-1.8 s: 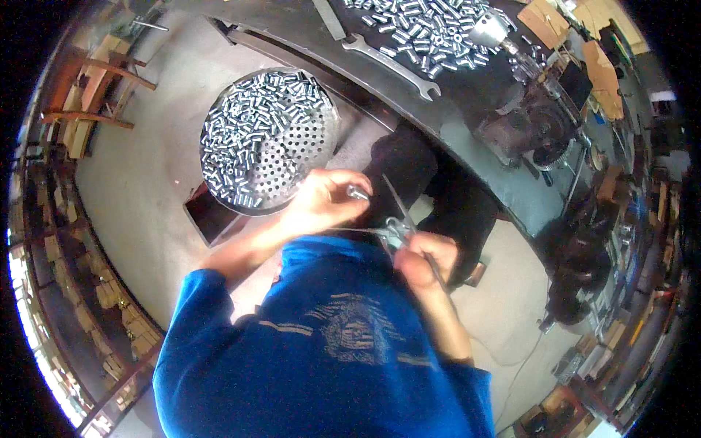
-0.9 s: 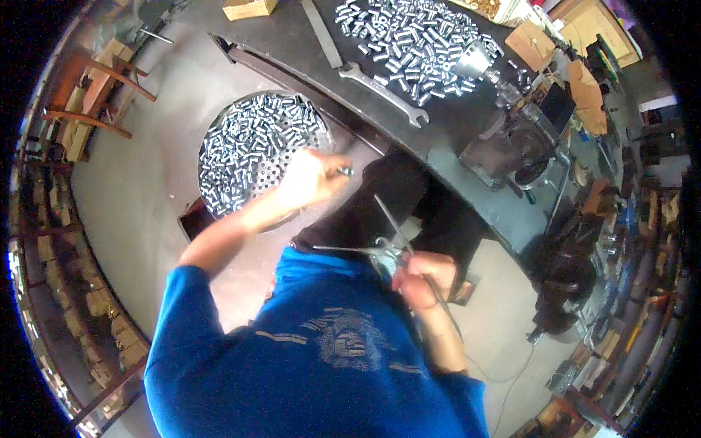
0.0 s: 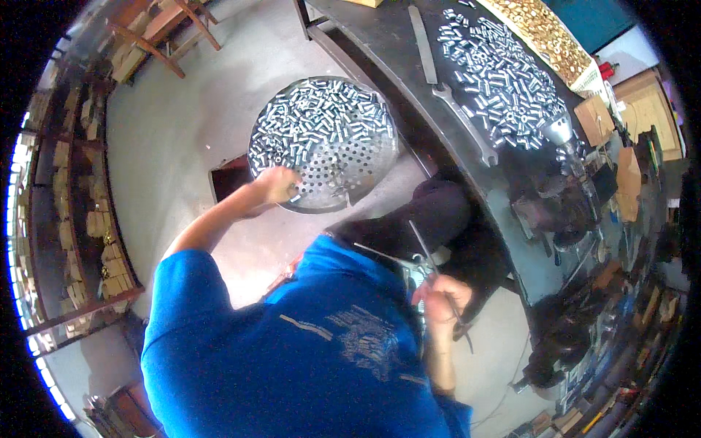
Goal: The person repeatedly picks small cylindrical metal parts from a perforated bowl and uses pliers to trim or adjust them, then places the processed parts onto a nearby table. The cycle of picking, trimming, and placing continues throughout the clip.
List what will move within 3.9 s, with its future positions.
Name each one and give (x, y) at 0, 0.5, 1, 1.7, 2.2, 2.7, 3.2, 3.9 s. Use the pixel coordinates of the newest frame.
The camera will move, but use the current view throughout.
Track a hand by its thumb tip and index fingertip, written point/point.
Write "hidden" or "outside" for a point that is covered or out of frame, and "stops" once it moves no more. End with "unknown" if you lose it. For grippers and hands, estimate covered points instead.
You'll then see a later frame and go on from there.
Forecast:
long thin metal file: (438, 280) (439, 283) (437, 284) (433, 279) (439, 277) (443, 292) (435, 288) (466, 280)
short metal plug gauge: hidden hidden hidden hidden hidden (425, 292) (406, 253) hidden
small cylindrical metal sleeve: hidden hidden (399, 250) (414, 260) (417, 247) (401, 223) (409, 241) (509, 116)
left hand: (294, 192)/(295, 185) (306, 200)/(304, 193) (402, 232)/(396, 253) (417, 252)/(414, 254) (420, 253)/(424, 248) (395, 226)/(406, 216) (402, 241)/(418, 234) (510, 131)/(512, 120)
right hand: (426, 286)/(436, 301) (426, 287)/(433, 302) (421, 288)/(433, 300) (408, 287)/(427, 296) (421, 273)/(423, 287) (433, 312)/(440, 322) (407, 272)/(421, 280) (455, 282)/(458, 301)

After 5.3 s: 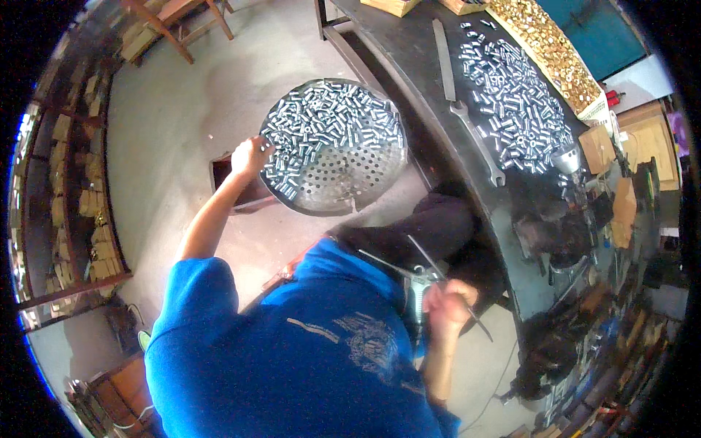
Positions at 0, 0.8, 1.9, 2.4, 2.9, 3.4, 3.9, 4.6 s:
long thin metal file: (449, 287) (440, 283) (441, 284) (438, 287) (432, 299) (438, 284) (429, 282) (434, 284)
short metal plug gauge: hidden hidden hidden hidden (410, 277) (420, 262) (421, 260) (427, 262)
small cylindrical metal sleeve: hidden hidden hidden (368, 180) (386, 246) (392, 236) (410, 249) (422, 251)
left hand: (275, 150)/(266, 145) (297, 143)/(288, 134) (334, 153)/(338, 147) (363, 185)/(374, 177) (388, 235)/(391, 234) (392, 221)/(394, 238) (415, 239)/(413, 244) (427, 240)/(424, 246)
right hand: (445, 295)/(448, 307) (434, 290)/(440, 302) (434, 292)/(437, 304) (427, 293)/(432, 306) (410, 298)/(420, 309) (421, 284)/(428, 290) (413, 278)/(428, 287) (416, 276)/(427, 287)

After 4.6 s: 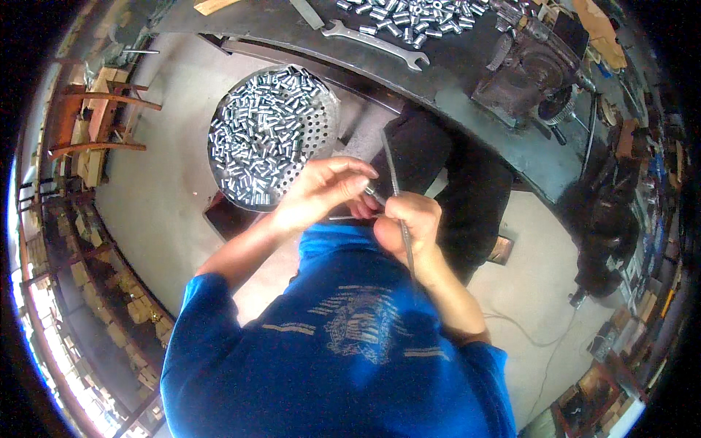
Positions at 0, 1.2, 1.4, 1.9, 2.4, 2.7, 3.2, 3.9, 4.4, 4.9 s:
long thin metal file: (401, 217) (433, 234) (456, 244) (440, 289) (434, 278) (435, 276) (438, 270) (426, 265) (405, 243) (414, 215)
metal air blow gun with long nozzle: hidden (405, 218) (408, 233) (382, 287) stops
short metal plug gauge: (378, 198) (430, 221) (436, 223) (427, 245) (417, 268) (418, 264) hidden hidden hidden hidden
small cylindrical metal sleeve: (368, 188) (357, 208) (356, 211) (334, 202) (349, 197) (349, 204) (340, 196) (329, 193) (371, 222) (386, 200)
left hand: (361, 175)/(370, 182) (348, 204)/(340, 205) (356, 208)/(351, 218) (333, 191)/(341, 203) (345, 186)/(352, 192) (347, 192)/(353, 200) (339, 186)/(345, 191) (327, 183)/(333, 187) (365, 218)/(380, 213) (382, 183)/(389, 193)
right hand: (369, 220)/(398, 224) (421, 232)/(427, 237) (438, 232)/(439, 249) (420, 287)/(429, 295) (415, 291)/(427, 289) (415, 279)/(429, 285) (421, 272)/(432, 283) (409, 259)/(419, 270) (367, 267)/(398, 255) (383, 237)/(407, 234)

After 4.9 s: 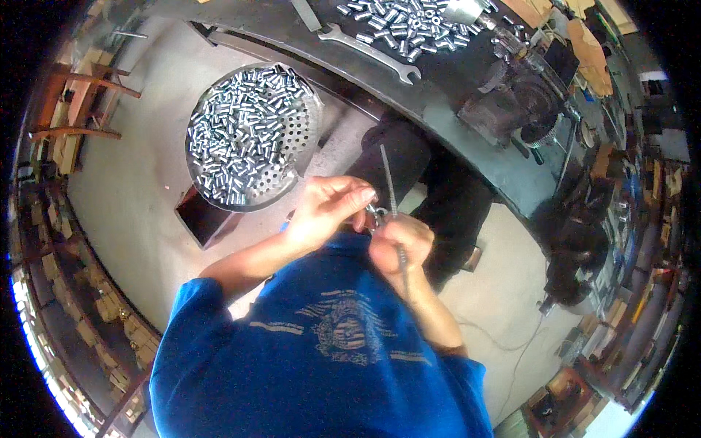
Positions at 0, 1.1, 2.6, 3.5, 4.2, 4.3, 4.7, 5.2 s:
long thin metal file: (396, 224) (420, 231) (426, 233) (435, 235) (424, 229) (424, 229) (437, 248) (413, 255)
small cylindrical metal sleeve: (370, 208) (373, 182) (385, 208) (411, 178) (398, 210) (399, 209) (363, 173) (371, 192)
left hand: (368, 191)/(373, 201) (367, 167)/(381, 178) (383, 192)/(388, 202) (398, 162)/(415, 174) (396, 197)/(404, 204) (397, 199)/(405, 203) (370, 177)/(368, 167) (360, 197)/(373, 182)
right hand: (367, 244)/(388, 241) (400, 240)/(413, 251) (391, 225)/(405, 243) (405, 226)/(414, 242) (402, 234)/(413, 246) (402, 230)/(413, 246) (413, 255)/(436, 268) (381, 250)/(403, 256)

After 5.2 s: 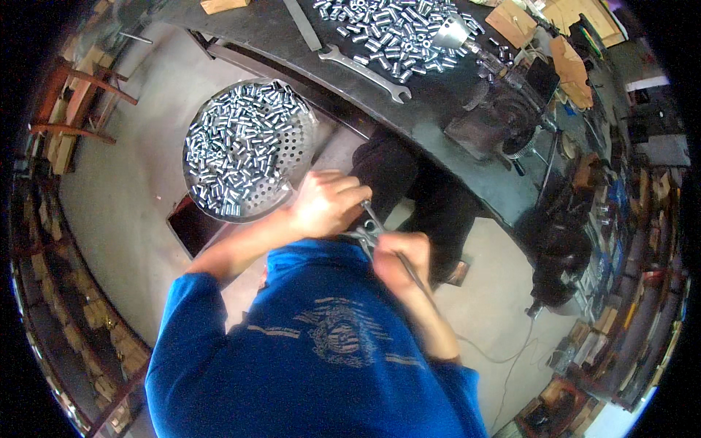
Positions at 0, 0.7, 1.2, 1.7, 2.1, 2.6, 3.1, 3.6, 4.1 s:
long thin metal file: (403, 261) (422, 236) (420, 241) (400, 233) (401, 238) (394, 238) (396, 239) (390, 242) (401, 232)
small cylindrical metal sleeve: (364, 204) (389, 31) hidden hidden hidden hidden hidden hidden hidden
small cylindrical metal sleeve: hidden hidden hidden hidden hidden (333, 197) (347, 208) (362, 224) (371, 212)
left hand: (353, 208)/(366, 194) (395, 52)/(398, 39) (382, 216)/(388, 218) (274, 173)/(274, 166) (273, 175)/(269, 172) (325, 186)/(334, 185) (343, 192)/(350, 207) (363, 214)/(362, 218) (343, 205)/(353, 193)
right hand: (373, 256)/(394, 262) (404, 242)/(419, 255) (394, 232)/(403, 247) (391, 236)/(402, 252) (389, 241)/(400, 256) (374, 247)/(394, 256) (374, 252)/(395, 253) (359, 251)/(385, 252) (382, 233)/(397, 248)

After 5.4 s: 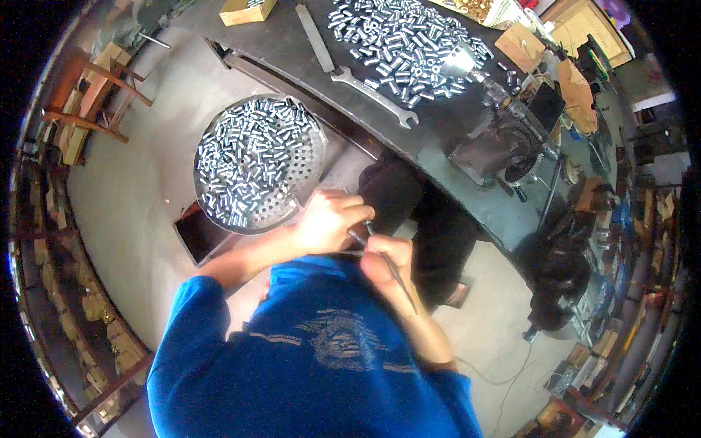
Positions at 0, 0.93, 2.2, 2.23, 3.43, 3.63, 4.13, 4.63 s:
long thin metal file: (388, 263) (408, 267) (399, 262) (399, 263) (391, 258) (404, 267) (392, 278) (392, 270)
short metal plug gauge: hidden hidden hidden hidden hidden hidden (369, 279) (367, 262)
small cylindrical metal sleeve: hidden hidden (355, 235) (355, 234) (363, 233) (347, 214) (344, 215) (328, 195)
left hand: (354, 227)/(367, 215) (292, 164)/(291, 157) (348, 217)/(360, 230) (350, 217)/(361, 232) (368, 244)/(372, 238) (355, 224)/(357, 216) (336, 218)/(345, 207) (327, 201)/(330, 192)
right hand: (362, 258)/(383, 263) (397, 266)/(404, 288) (377, 270)/(396, 276) (376, 271)/(396, 276) (365, 263)/(385, 273) (388, 266)/(403, 283) (377, 291)/(397, 303) (375, 280)/(392, 287)

